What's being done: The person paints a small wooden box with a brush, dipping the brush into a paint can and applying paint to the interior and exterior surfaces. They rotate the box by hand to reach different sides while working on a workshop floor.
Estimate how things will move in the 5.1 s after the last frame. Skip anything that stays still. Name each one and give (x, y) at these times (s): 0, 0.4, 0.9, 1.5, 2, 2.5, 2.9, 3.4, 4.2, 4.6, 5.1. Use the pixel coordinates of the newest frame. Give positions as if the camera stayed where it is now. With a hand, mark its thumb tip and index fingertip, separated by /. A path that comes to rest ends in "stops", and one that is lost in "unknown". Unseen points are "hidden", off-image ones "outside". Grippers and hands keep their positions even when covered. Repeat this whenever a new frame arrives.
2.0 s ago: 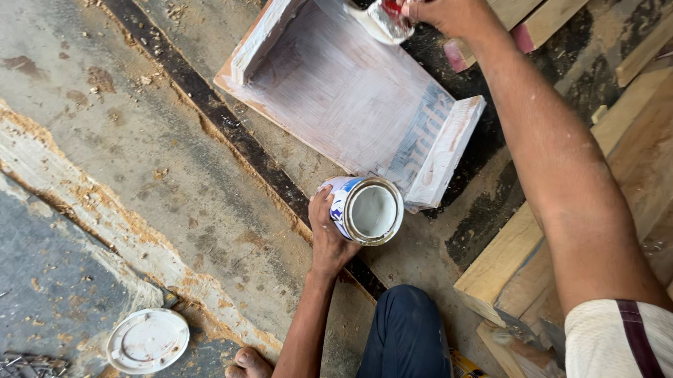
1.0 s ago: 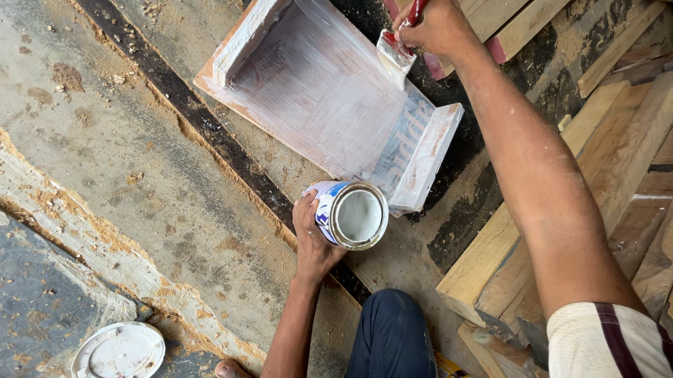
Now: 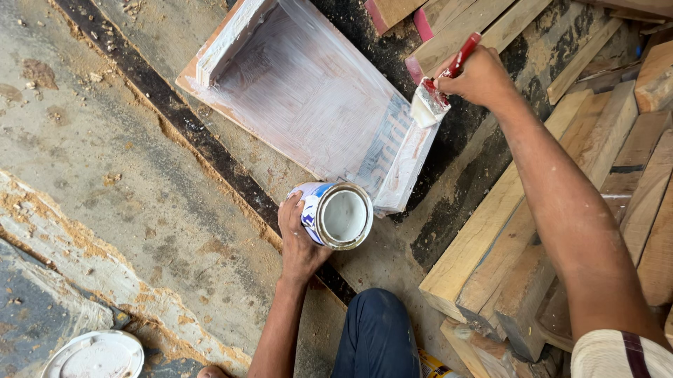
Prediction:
red-handled paintbrush: (436, 90) (368, 37) outside (278, 72) outside outside outside (410, 229) (358, 215) (391, 231) (342, 71)
blue and white paint can: (335, 214) (333, 216) (334, 214) (328, 215) (335, 216) (344, 212) (349, 214) stops
left hand: (348, 240)/(301, 203) (348, 238)/(302, 203) (348, 237)/(303, 200) (347, 237)/(302, 200) (346, 238)/(301, 204) (341, 233)/(298, 203) (324, 239)/(280, 202) (250, 153)/(237, 122) (264, 108)/(224, 58) (107, 80)/(64, 37) (87, 145)/(31, 121)
right hand: (440, 84)/(442, 77) (376, 25)/(380, 20) outside (294, 62)/(304, 62) outside outside (398, 10)/(401, 15) (412, 226)/(419, 222) (357, 227)/(359, 211) (413, 235)/(411, 234) (358, 72)/(354, 77)

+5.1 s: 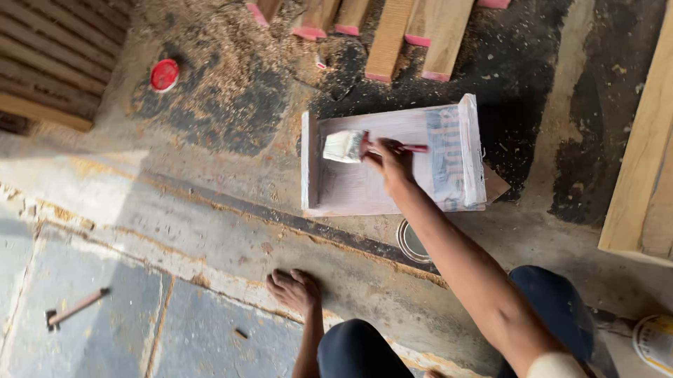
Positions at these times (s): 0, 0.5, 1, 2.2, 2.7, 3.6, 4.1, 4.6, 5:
red-handled paintbrush: (366, 147) (332, 110) (331, 107) (344, 153) (333, 153) (328, 171) (353, 157) (347, 168) (361, 164)
right hand: (375, 139)/(376, 142) (338, 102)/(341, 100) (339, 105)/(340, 104) (344, 148)/(346, 146) (340, 145)/(342, 146) (334, 169)/(336, 167) (350, 155)/(352, 151) (351, 169)/(343, 163) (362, 159)/(368, 157)

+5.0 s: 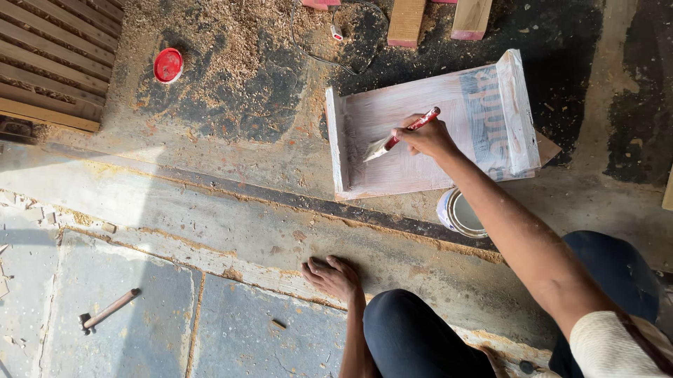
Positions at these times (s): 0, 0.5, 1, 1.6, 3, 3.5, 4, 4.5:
red-handled paintbrush: (393, 140) (355, 129) (384, 164) (375, 200) (380, 212) (382, 181) (599, 166) (574, 187)
left hand: (327, 255)/(308, 258) (327, 256)/(308, 259) (326, 257)/(308, 260) (327, 256)/(308, 259) (327, 256)/(309, 257) (325, 257)/(309, 260) (326, 251)/(309, 255) (405, 211)/(390, 197)
right hand: (395, 134)/(399, 132) (359, 129)/(362, 123) (381, 172)/(378, 166) (379, 201)/(377, 193) (384, 213)/(383, 205) (379, 193)/(378, 184) (617, 180)/(611, 174) (573, 205)/(570, 194)

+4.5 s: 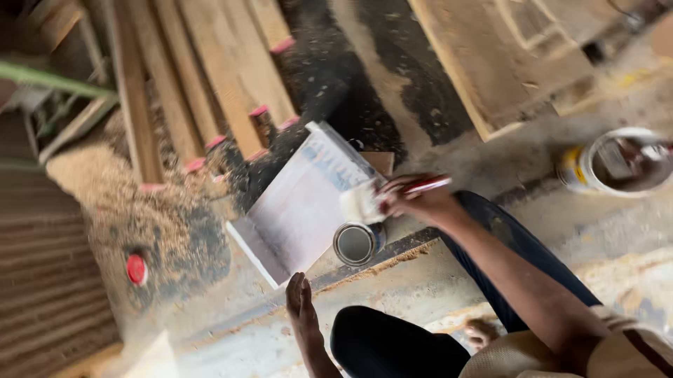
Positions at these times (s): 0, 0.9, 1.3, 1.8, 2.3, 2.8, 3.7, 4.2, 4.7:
red-handled paintbrush: (385, 197) (350, 249) (364, 236) (377, 232) (399, 219) (399, 211) (421, 184) (428, 172) (429, 161)
blue and white paint can: (357, 243) (357, 243) (357, 243) (359, 235) (385, 221) (389, 216) (391, 209) (381, 213) (375, 222)
left hand: (304, 283)/(299, 274) (294, 266)/(290, 262) (288, 292)/(280, 286) (390, 244)/(330, 231) (410, 232)/(360, 212) (418, 224)/(368, 204) (422, 217)/(369, 198) (409, 219)/(356, 210) (396, 226)/(350, 222)
right hand: (391, 210)/(388, 201) (336, 274)/(349, 246) (364, 241)/(360, 234) (387, 231)/(383, 225) (399, 220)/(401, 216) (400, 220)/(399, 213) (425, 185)/(423, 178) (436, 164)/(431, 158) (435, 152)/(431, 146)

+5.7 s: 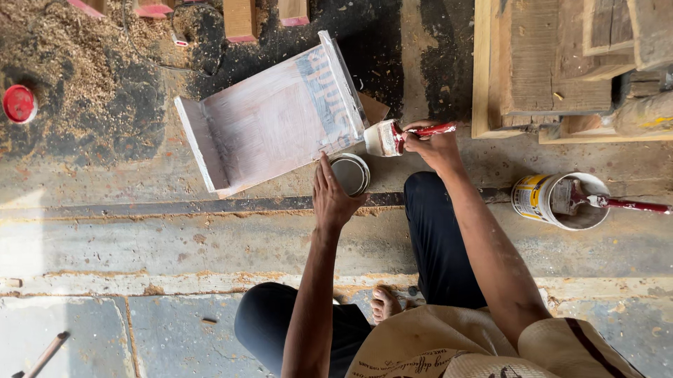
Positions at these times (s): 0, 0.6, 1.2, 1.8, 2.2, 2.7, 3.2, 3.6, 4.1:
red-handled paintbrush: (401, 136) (366, 137) (369, 140) (372, 71) (369, 103) (395, 72) (396, 74) (396, 91) (396, 118)
blue and white paint can: (347, 175) (323, 188) stops
left hand: (368, 201)/(320, 156) (345, 206)/(295, 173) (347, 204)/(295, 173) (344, 204)/(293, 173) (344, 208)/(290, 173) (342, 208)/(289, 174) stops
right hand: (406, 141)/(405, 132) (372, 145)/(362, 139) (373, 147)/(365, 143) (370, 72)/(371, 66) (369, 111)/(368, 105) (398, 73)/(400, 67) (398, 72)/(398, 69) (394, 89)/(395, 85) (397, 118)/(395, 116)

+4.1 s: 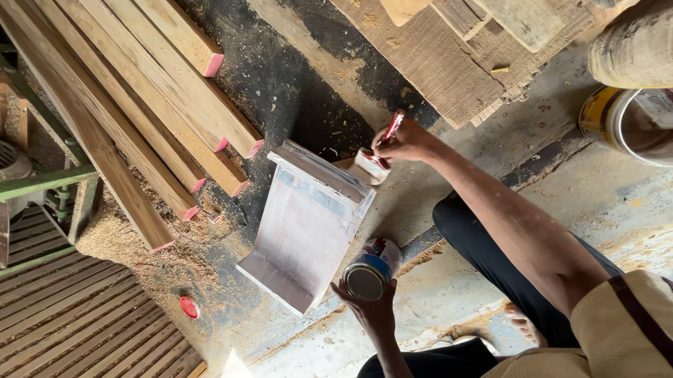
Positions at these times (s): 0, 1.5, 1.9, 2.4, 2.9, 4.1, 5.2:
red-handled paintbrush: (380, 153) (338, 142) (319, 127) (304, 117) (299, 117) (303, 114) (317, 124)
right hand: (380, 153)/(378, 151) (340, 138)/(340, 131) (317, 122)/(316, 116) (303, 110)/(302, 107) (300, 111)/(299, 108) (302, 107)/(302, 104) (317, 117)/(316, 114)

